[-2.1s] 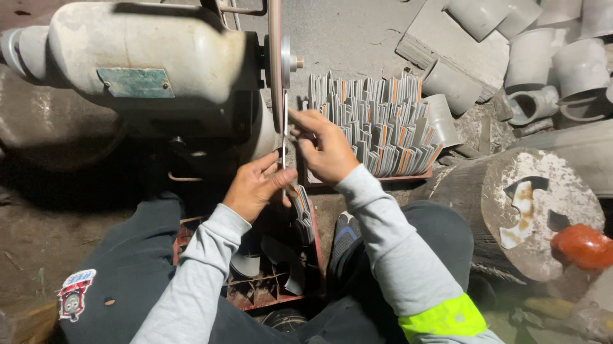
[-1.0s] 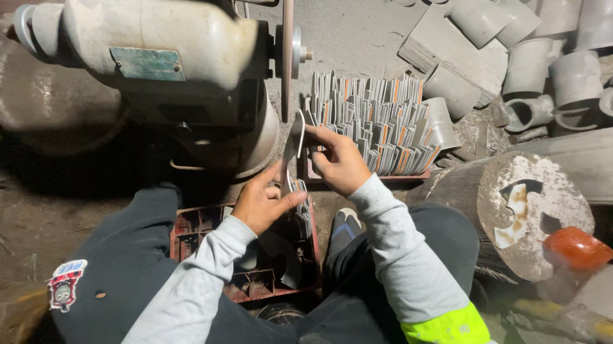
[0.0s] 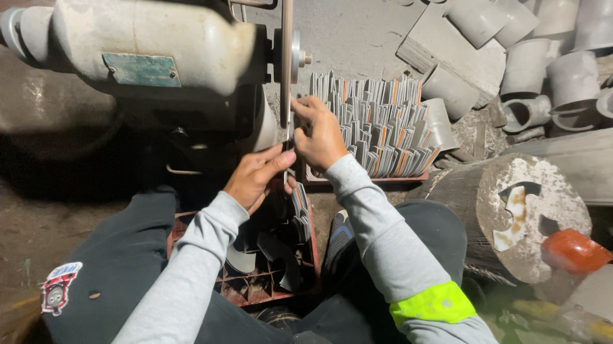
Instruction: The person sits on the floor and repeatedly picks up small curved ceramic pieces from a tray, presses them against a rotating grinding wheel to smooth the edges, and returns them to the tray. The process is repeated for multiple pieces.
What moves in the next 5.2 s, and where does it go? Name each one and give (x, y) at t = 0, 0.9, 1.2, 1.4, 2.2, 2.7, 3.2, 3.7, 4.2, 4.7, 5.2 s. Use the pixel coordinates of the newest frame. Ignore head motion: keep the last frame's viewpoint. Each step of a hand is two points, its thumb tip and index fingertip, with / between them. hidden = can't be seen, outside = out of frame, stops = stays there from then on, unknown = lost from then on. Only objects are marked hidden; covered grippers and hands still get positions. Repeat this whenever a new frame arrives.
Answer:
white curved ceramic piece: (287, 139) (286, 131) (284, 148) (272, 172) (284, 161) (276, 204) (280, 213) (276, 215) (310, 149) (288, 123) (283, 138)
left hand: (289, 160)/(297, 152) (290, 154)/(295, 144) (285, 177)/(296, 169) (281, 215)/(257, 168) (282, 202)/(280, 170) (274, 227)/(275, 189) (273, 216)/(269, 207) (279, 220)/(275, 213) (306, 197)/(287, 162) (290, 148)/(296, 143) (284, 180)/(293, 176)
right hand: (303, 130)/(291, 101) (300, 131)/(288, 98) (301, 148)/(289, 121) (312, 175)/(296, 159) (303, 159)/(291, 135) (296, 208)/(297, 189) (287, 216)/(296, 217) (290, 219)/(286, 204) (307, 162)/(316, 148) (308, 126)/(295, 91) (301, 155)/(290, 118)

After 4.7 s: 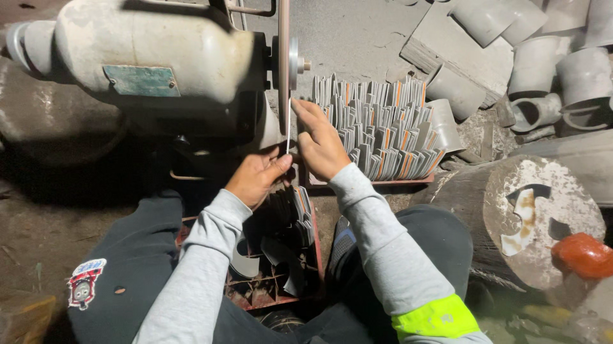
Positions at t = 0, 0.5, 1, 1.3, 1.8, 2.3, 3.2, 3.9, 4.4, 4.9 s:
white curved ceramic piece: (288, 134) (283, 149) (285, 190) (285, 188) (285, 140) (284, 147) (269, 209) (272, 220) (301, 170) (292, 153)
left hand: (290, 158)/(296, 154) (284, 192)/(294, 187) (258, 220)/(252, 183) (264, 221)/(257, 181) (286, 184)/(293, 164) (289, 196)/(295, 175) (263, 216)/(265, 200) (269, 214)/(269, 194) (314, 227)/(281, 169) (301, 186)/(305, 158)
right hand: (308, 137)/(295, 102) (301, 166)/(289, 129) (323, 194)/(305, 172) (319, 189)/(303, 166) (301, 147)/(287, 108) (305, 160)/(287, 122) (298, 223)/(281, 204) (279, 232)/(285, 198) (305, 168)/(313, 166) (311, 147)/(296, 118)

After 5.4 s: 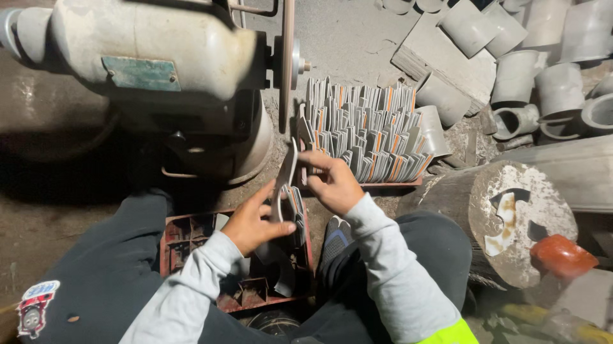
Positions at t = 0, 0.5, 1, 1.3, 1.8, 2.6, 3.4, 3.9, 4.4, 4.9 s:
white curved ceramic piece: (285, 174) (276, 178) (269, 216) (257, 231) (273, 214) (257, 200) (285, 204) (271, 203) (271, 203) hidden
gray curved ceramic piece: (280, 263) (280, 263) (280, 263) (273, 249) (282, 234) (254, 214) (286, 207) (276, 204) (276, 204) hidden
whitish stained curved ceramic piece: (222, 225) (222, 225) (222, 225) (222, 225) (222, 225) (222, 225) (222, 225) (222, 225) (222, 225) (209, 252)
left hand: (291, 225)/(280, 176) (278, 227)/(255, 171) (287, 263)/(275, 233) (268, 232)/(254, 212) (278, 214)/(260, 189) (244, 179)/(251, 173) (278, 178)/(250, 164) (253, 172)/(233, 156) (237, 180)/(233, 181) (96, 193)/(97, 194)
right hand: (312, 177)/(293, 154) (312, 182)/(309, 156) (287, 223)/(285, 212) (296, 245)/(298, 238) (295, 236)/(298, 222) (277, 222)/(267, 196) (294, 224)/(301, 206) (294, 220)/(301, 211) (311, 221)/(313, 219) (245, 253)/(243, 240)

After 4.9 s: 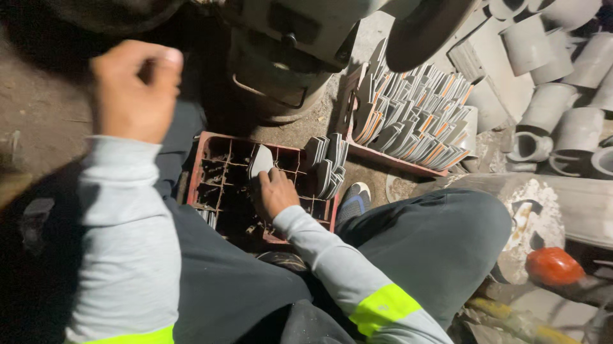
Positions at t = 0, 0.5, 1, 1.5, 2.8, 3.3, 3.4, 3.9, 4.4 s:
whitish stained curved ceramic piece: (261, 167) (259, 163) (341, 140) (400, 79) (400, 64) (402, 68) (396, 84) (396, 67) (392, 61)
left hand: (181, 57)/(177, 61) (199, 93)/(190, 90) (326, 168)/(317, 138) (364, 127)/(370, 112) (363, 109)/(371, 94) (358, 129)/(367, 114) (351, 143)/(361, 121) (361, 113)/(359, 99) (363, 104)/(363, 101)
right hand: (265, 191)/(266, 178) (258, 191)/(262, 175) (326, 157)/(336, 128) (387, 105)/(390, 67) (394, 78)/(394, 43) (387, 94)/(386, 61) (386, 107)/(385, 77) (384, 93)/(387, 57) (377, 83)/(380, 50)

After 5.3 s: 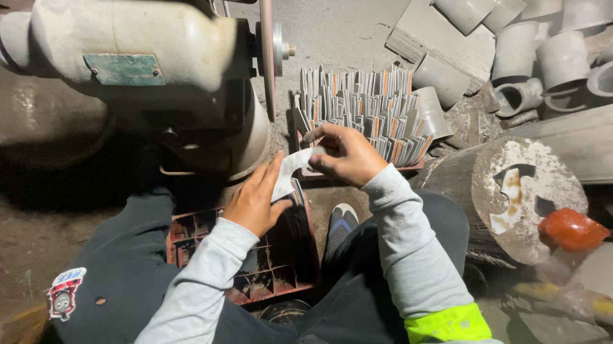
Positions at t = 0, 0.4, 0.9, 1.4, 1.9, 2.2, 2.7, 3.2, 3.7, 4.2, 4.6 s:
whitish stained curved ceramic piece: (290, 167) (283, 128) (277, 127) (280, 149) (277, 142) (290, 174) (293, 129) (279, 111) (275, 178) (274, 186) (280, 188)
left hand: (292, 202)/(277, 149) (296, 167)/(293, 142) (291, 166)/(293, 147) (284, 191)/(264, 154) (287, 176)/(284, 148) (264, 194)/(275, 156) (295, 182)/(285, 148) (279, 147)/(283, 132) (246, 207)/(253, 179) (249, 214)/(246, 175) (258, 221)/(255, 180)
right hand: (313, 156)/(309, 140) (300, 132)/(286, 100) (294, 131)/(281, 101) (307, 153)/(291, 133) (294, 133)/(280, 113) (316, 154)/(303, 156) (301, 150)/(309, 136) (292, 123)/(283, 84) (306, 189)/(285, 167) (298, 183)/(288, 164) (299, 176)/(292, 153)

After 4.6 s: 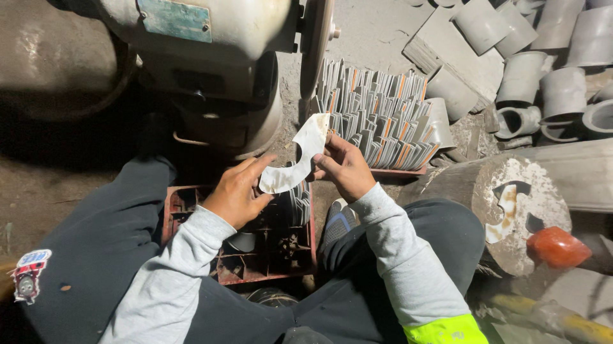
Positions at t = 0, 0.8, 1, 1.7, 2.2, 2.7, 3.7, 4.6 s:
whitish stained curved ceramic piece: (301, 164) (277, 238) (280, 244) (288, 245) stops
dark gray curved ceramic piece: (240, 241) (228, 203) (230, 205) (260, 194) (311, 156) (304, 94) (302, 118) (302, 135)
left hand: (270, 197)/(274, 155) (238, 218)/(246, 211) (235, 228)/(235, 226) (252, 212)/(250, 200) (300, 182)/(288, 136) (306, 133)/(306, 125) (306, 156)/(302, 139) (294, 177)/(286, 148)
right hand: (316, 157)/(311, 135) (286, 242)/(281, 230) (287, 246)/(285, 230) (269, 199)/(278, 183) (332, 128)/(332, 128) (325, 95)/(318, 64) (320, 122)/(311, 91) (324, 138)/(310, 112)

